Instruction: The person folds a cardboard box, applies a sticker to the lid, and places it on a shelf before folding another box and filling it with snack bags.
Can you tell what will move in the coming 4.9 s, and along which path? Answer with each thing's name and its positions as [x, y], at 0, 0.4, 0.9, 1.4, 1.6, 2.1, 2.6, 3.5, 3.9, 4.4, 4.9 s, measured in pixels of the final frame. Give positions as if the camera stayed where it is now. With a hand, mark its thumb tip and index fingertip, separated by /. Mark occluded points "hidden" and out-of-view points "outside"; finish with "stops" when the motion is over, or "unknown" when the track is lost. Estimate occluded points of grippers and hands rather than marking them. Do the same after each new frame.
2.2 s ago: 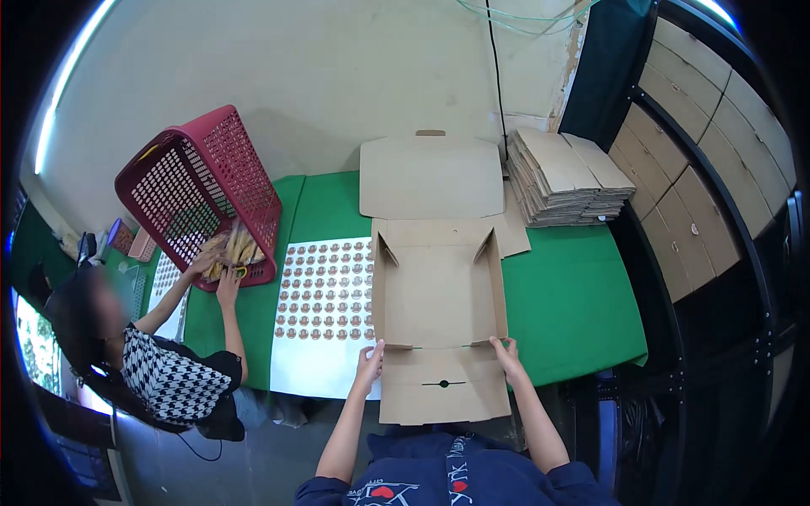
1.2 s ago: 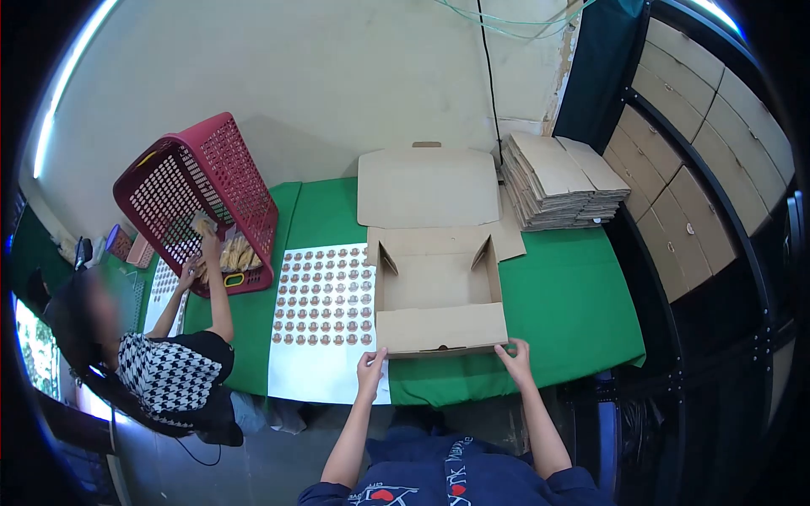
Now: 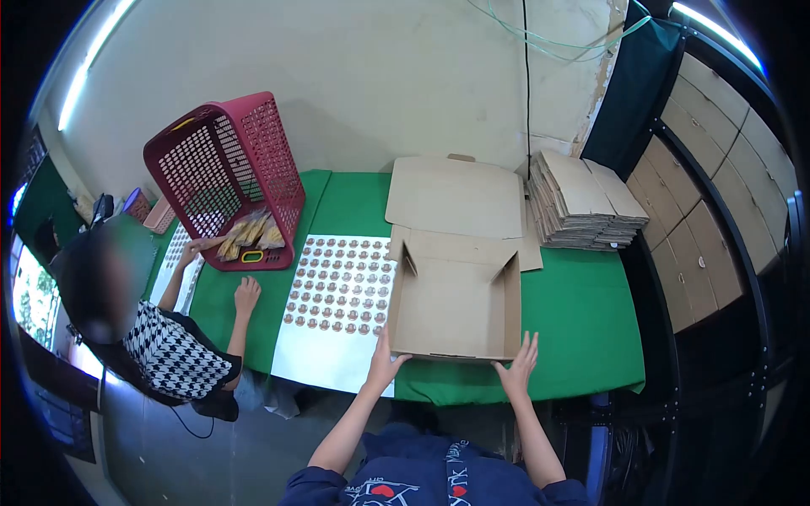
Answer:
clear bag of yellow snacks: hidden hidden hidden [271, 230] [271, 230] [263, 239] [366, 290] [421, 320] [411, 314] [398, 291] [392, 284]
left hand: [409, 351]/[390, 323] [411, 375]/[394, 349] [358, 356]/[344, 335] [280, 265]/[276, 266] [276, 245]/[274, 251] [270, 250]/[271, 251] [377, 337]/[377, 322] [415, 322]/[410, 332] [407, 320]/[407, 323] [395, 297]/[393, 306] [388, 290]/[389, 295]
right hand: [502, 356]/[529, 334] [503, 377]/[521, 354] [409, 369]/[411, 356] [366, 301]/[366, 297] [362, 300]/[364, 297] [353, 296]/[353, 294] [368, 294]/[369, 291] [430, 329]/[425, 328] [415, 317]/[415, 315] [412, 294]/[405, 297] [405, 283]/[399, 286]

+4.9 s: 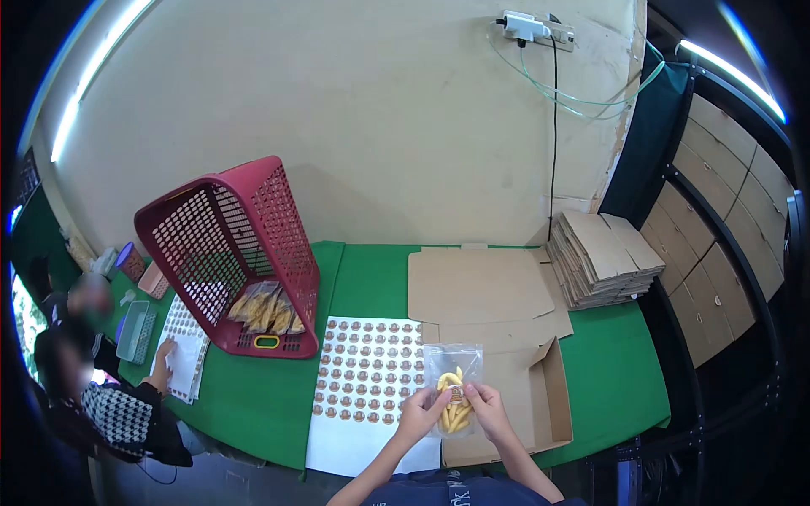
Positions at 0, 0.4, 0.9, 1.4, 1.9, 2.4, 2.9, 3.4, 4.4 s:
clear bag of yellow snacks: [453, 390] [453, 385] [461, 387] [460, 386] [455, 409] [456, 400] [462, 391] [453, 418] [469, 385]
left hand: [447, 394]/[445, 397] [450, 385]/[451, 385] [456, 388]/[456, 387] [455, 391]/[453, 386] [454, 383]/[457, 386] [439, 377]/[442, 376] [473, 406]/[463, 373] [457, 392]/[457, 390] [480, 416]/[459, 383]
right hand: [467, 386]/[457, 388] [468, 380]/[459, 385] [471, 384]/[462, 387] [464, 390]/[462, 386] [462, 384]/[459, 381] [475, 377]/[470, 378] [471, 385]/[466, 375] [465, 395]/[463, 391] [491, 379]/[484, 371]

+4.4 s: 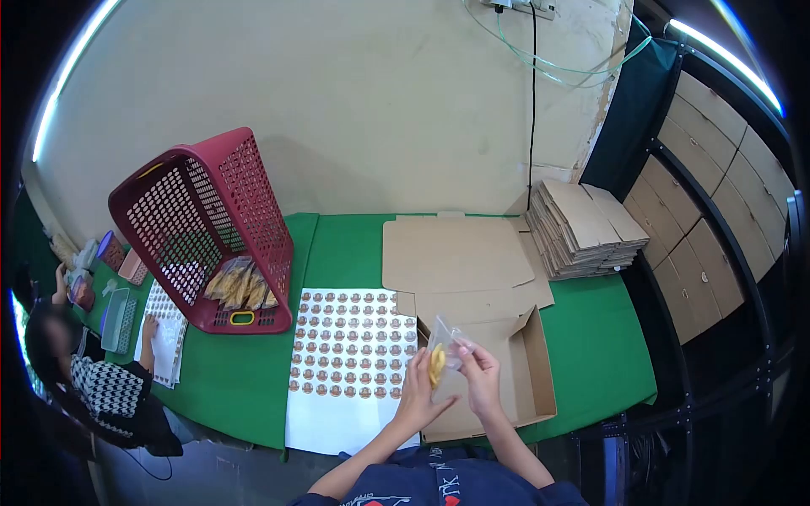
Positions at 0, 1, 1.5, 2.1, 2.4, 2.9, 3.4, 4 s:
clear bag of yellow snacks: [442, 355] [434, 357] [447, 371] [444, 384] [441, 402] stops
clear bag of yellow snacks: hidden hidden hidden hidden hidden [268, 295] [266, 292] [389, 337]
left hand: [455, 388]/[432, 352] [427, 378]/[434, 383] [440, 395]/[440, 394] [408, 378]/[405, 369] [363, 373]/[362, 369] [273, 316]/[272, 315] [264, 304]/[267, 302] [396, 382]/[386, 361]
right hand: [464, 349]/[458, 340] [449, 383]/[444, 388] [453, 389]/[450, 392] [450, 389]/[449, 394] [443, 411]/[462, 393] [455, 380]/[468, 365] [449, 385]/[460, 373] [392, 350]/[392, 346]

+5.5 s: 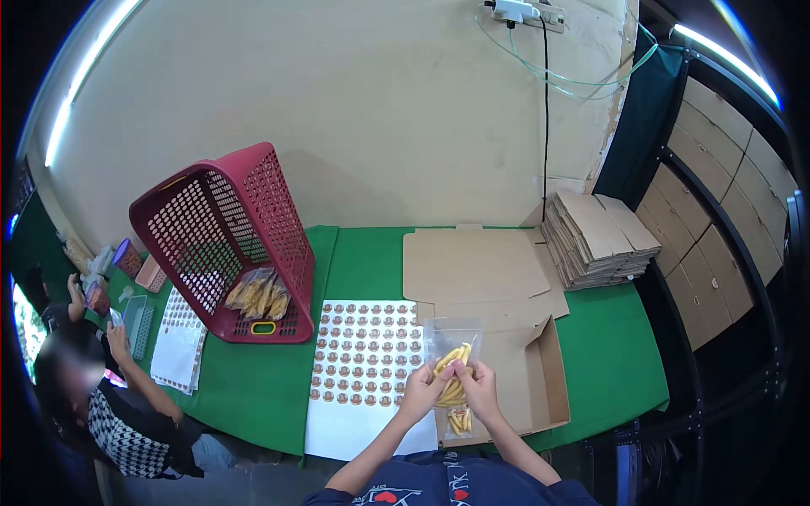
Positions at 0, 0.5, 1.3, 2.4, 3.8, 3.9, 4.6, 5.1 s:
clear bag of yellow snacks: [452, 363] [447, 365] [450, 374] [440, 376] [450, 362] [458, 358] [468, 378] [479, 407]
left hand: [449, 368]/[453, 362] [443, 364]/[449, 363] [438, 360]/[442, 359] [428, 347]/[434, 346] [433, 347]/[434, 341] [448, 353]/[433, 332] [459, 378]/[454, 363] [465, 411]/[465, 393]
right hand: [458, 363]/[451, 364] [450, 376]/[448, 371] [453, 372]/[449, 374] [470, 353]/[470, 357] [473, 345]/[467, 348] [477, 342]/[472, 344] [477, 384]/[481, 372] [479, 413]/[490, 402]

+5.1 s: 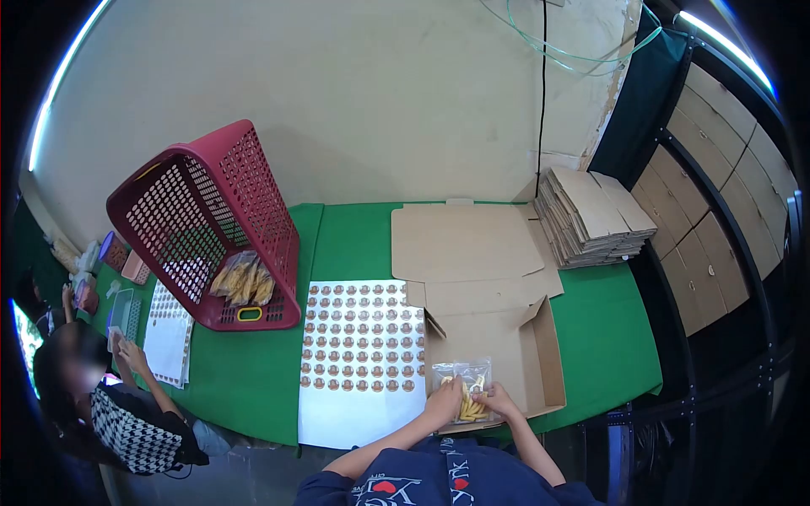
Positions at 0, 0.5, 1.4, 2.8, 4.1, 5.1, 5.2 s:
clear bag of yellow snacks: hidden hidden [268, 292] [436, 344] [444, 352] stops
left hand: [459, 397]/[458, 377] [453, 387]/[453, 377] [265, 299]/[269, 300] [429, 356]/[425, 363] [441, 350]/[441, 351] [440, 350]/[432, 352] [437, 347]/[430, 355]
right hand: [472, 397]/[484, 385] [474, 396]/[484, 378] [485, 363]/[491, 354] [444, 345]/[443, 340] [458, 350]/[453, 346] [452, 344]/[448, 344] [450, 347]/[447, 347]

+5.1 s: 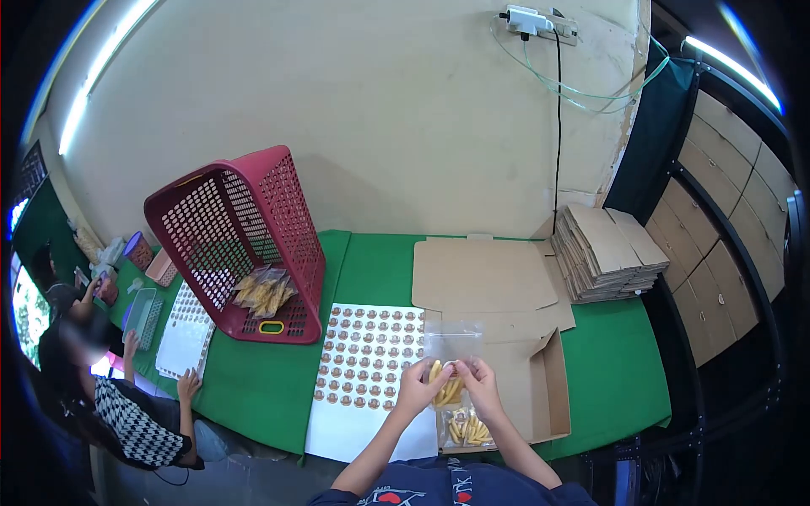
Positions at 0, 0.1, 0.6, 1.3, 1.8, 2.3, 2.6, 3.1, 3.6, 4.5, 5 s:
clear bag of yellow snacks: [452, 364] [452, 368] [448, 378] [456, 394] [456, 396] [457, 391] [457, 400] [450, 383] [464, 340] [450, 354] [485, 383]
left hand: [449, 368]/[442, 371] [447, 365]/[441, 374] [443, 370]/[442, 375] [453, 380]/[453, 377] [439, 378]/[442, 375] [454, 382]/[455, 377] [456, 382]/[457, 379] [435, 369]/[443, 372] [467, 376]/[445, 349] [448, 374]/[453, 384] [481, 393]/[476, 396]
right hand: [461, 363]/[457, 364] [459, 366]/[456, 366] [450, 387]/[454, 373] [466, 379]/[465, 377] [481, 379]/[475, 380] [472, 387]/[477, 378] [464, 385]/[464, 382] [473, 376]/[476, 379] [476, 352]/[473, 348] [465, 376]/[462, 384] [488, 387]/[485, 383]

